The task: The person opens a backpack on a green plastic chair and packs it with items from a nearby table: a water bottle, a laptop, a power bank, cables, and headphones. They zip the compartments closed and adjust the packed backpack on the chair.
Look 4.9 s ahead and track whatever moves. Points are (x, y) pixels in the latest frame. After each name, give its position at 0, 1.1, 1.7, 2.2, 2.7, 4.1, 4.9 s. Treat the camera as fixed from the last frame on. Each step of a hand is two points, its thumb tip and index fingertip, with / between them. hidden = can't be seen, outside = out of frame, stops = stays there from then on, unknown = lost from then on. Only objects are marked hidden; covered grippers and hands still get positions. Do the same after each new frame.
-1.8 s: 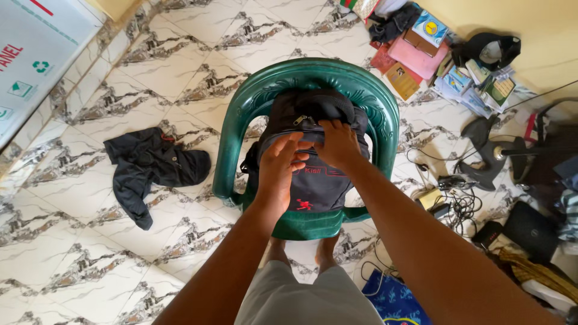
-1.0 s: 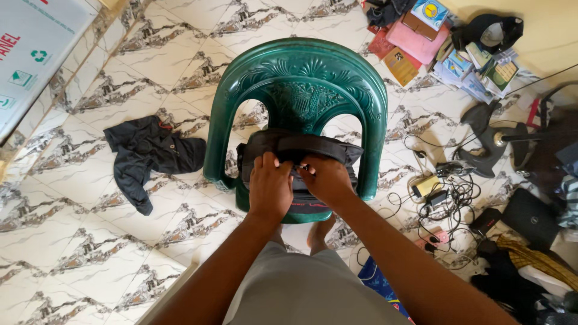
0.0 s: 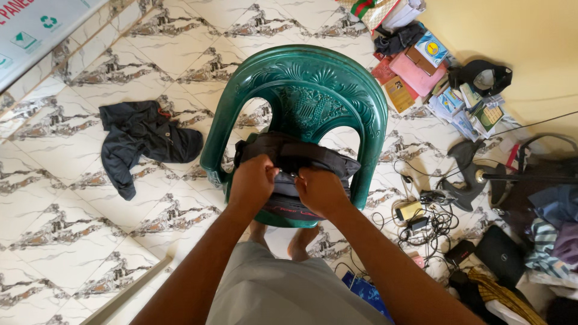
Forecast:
black backpack with red logo: (291, 173) (283, 180) (290, 171) (295, 168) (293, 169) (297, 178) (309, 180)
left hand: (277, 169)/(269, 170) (234, 150)/(223, 147) (305, 183)/(306, 173) (297, 175)/(299, 165) (309, 184)/(318, 171) (318, 216)/(314, 215) (259, 167)/(259, 165)
right hand: (297, 180)/(304, 183) (299, 197)/(305, 200) (310, 185)/(313, 186) (323, 178)/(329, 183) (353, 186)/(353, 189) (327, 186)/(337, 198) (293, 225)/(292, 217)

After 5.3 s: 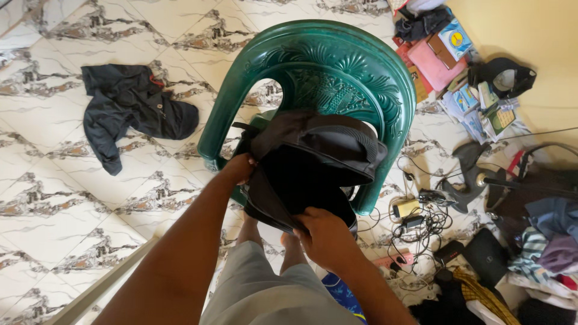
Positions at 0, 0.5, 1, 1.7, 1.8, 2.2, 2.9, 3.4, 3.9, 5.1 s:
black backpack with red logo: (309, 172) (306, 173) (307, 161) (309, 143) (310, 142) (304, 127) (297, 115) stops
clear water bottle with blue cap: hidden hidden hidden hidden hidden hidden outside outside outside (385, 246)
left hand: (257, 163)/(259, 166) (250, 153)/(245, 150) (320, 221)/(297, 223) (293, 216)/(297, 203) (297, 211)/(302, 196) (314, 232)/(305, 191) outside outside outside (368, 248)/(354, 205)
right hand: (297, 230)/(293, 222) (299, 231)/(300, 221) (335, 159)/(333, 156) (314, 210)/(318, 211) (320, 207)/(320, 199) (324, 162)/(330, 130) (249, 180)/(244, 139) outside outside (355, 249)/(391, 202)

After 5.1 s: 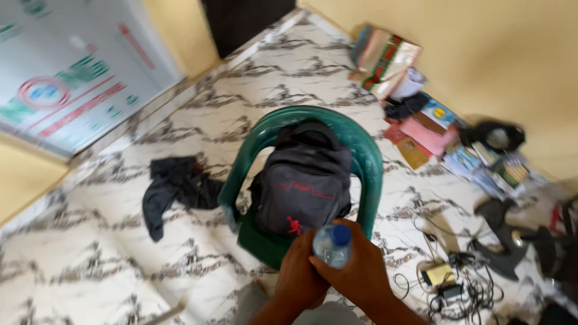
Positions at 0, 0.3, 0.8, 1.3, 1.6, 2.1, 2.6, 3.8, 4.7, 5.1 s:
black backpack with red logo: (303, 182) (303, 182) (300, 191) (297, 197) (299, 196) (299, 198) (304, 196) (292, 196) (292, 203) (290, 201)
clear water bottle with blue cap: (332, 247) (407, 246) (414, 230) (405, 206) (389, 193) (373, 197) (366, 202) (346, 187) (340, 213) (332, 208)
left hand: (336, 266)/(321, 228) (343, 258)/(349, 225) (341, 242)/(342, 219) (339, 255)/(333, 228) (344, 246)/(343, 230) (344, 257)/(346, 250) (347, 263)/(349, 260) (355, 201)/(339, 186) (346, 225)/(336, 207) (340, 223)/(328, 209)
right hand: (314, 255)/(338, 216) (385, 249)/(429, 237) (403, 227)/(445, 224) (391, 210)/(425, 200) (375, 197)/(403, 188) (364, 199)/(386, 190) (358, 201)/(379, 198) (342, 229)/(342, 235) (333, 239)/(330, 243) (337, 240)/(333, 246)

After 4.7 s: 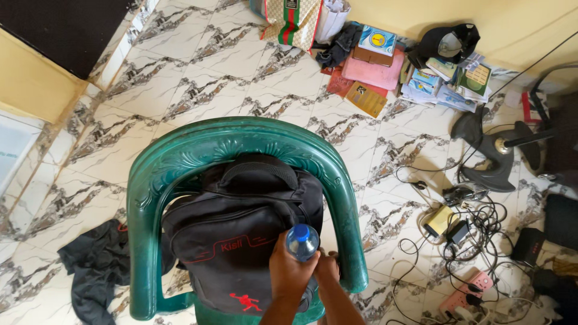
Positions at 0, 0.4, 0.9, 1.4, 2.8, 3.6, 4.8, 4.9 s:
black backpack with red logo: (244, 235) (239, 237) (254, 241) (251, 233) (241, 256) (195, 255) (222, 252) (222, 252)
clear water bottle with blue cap: (302, 246) (290, 245) (301, 252) (322, 262) (317, 237) (289, 222) hidden hidden
left hand: (318, 251)/(296, 231) (310, 253)/(287, 237) (315, 263)/(291, 242) (259, 213)/(255, 170) (289, 219)/(273, 209) (275, 217)/(263, 207) (283, 254)/(278, 240) (283, 253)/(278, 239)
right hand: (313, 253)/(310, 259) (317, 255)/(316, 262) (300, 281)/(313, 246) (302, 270)/(316, 249) (298, 242)/(309, 222) (281, 231)/(292, 206) (299, 231)/(300, 231) (298, 230)/(298, 230)

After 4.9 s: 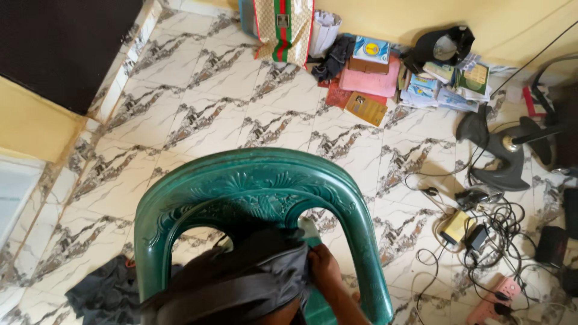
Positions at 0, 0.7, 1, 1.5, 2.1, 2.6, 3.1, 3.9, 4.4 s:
black backpack with red logo: (235, 284) (243, 275) (251, 256) (256, 254) (254, 254) (257, 250) (256, 254) (258, 250) (244, 245)
clear water bottle with blue cap: hidden (305, 252) (313, 243) (319, 234) (326, 227) (334, 242) (342, 244) (334, 230) (324, 233)
left hand: (299, 280)/(292, 265) (280, 312)/(272, 291) (285, 319)/(276, 317) (257, 319)/(247, 286) (250, 300)/(230, 253) (273, 294)/(278, 277) (274, 308)/(261, 259) (256, 263)/(240, 217) outside/(239, 290)
right hand: (311, 253)/(311, 253) (296, 262)/(307, 229) (311, 246)/(320, 225) (319, 224)/(327, 200) (329, 225)/(329, 201) (344, 236)/(341, 218) (344, 251)/(348, 230) (340, 228)/(340, 196) (362, 269)/(364, 230)

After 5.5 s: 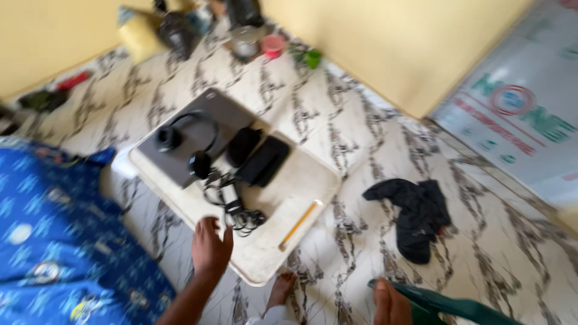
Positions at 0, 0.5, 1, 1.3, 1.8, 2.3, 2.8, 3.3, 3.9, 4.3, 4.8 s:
black oval glasses case: (243, 146) (243, 146) (243, 146) (243, 146) (251, 146) (295, 132) outside outside outside outside outside
left hand: (229, 228)/(215, 222) (210, 176)/(208, 174) (234, 180)/(229, 177) (243, 165)/(233, 160) (253, 160)/(233, 156) (296, 153)/(272, 145) outside outside outside outside outside
right hand: (377, 290)/(379, 288) (331, 236)/(329, 238) unknown

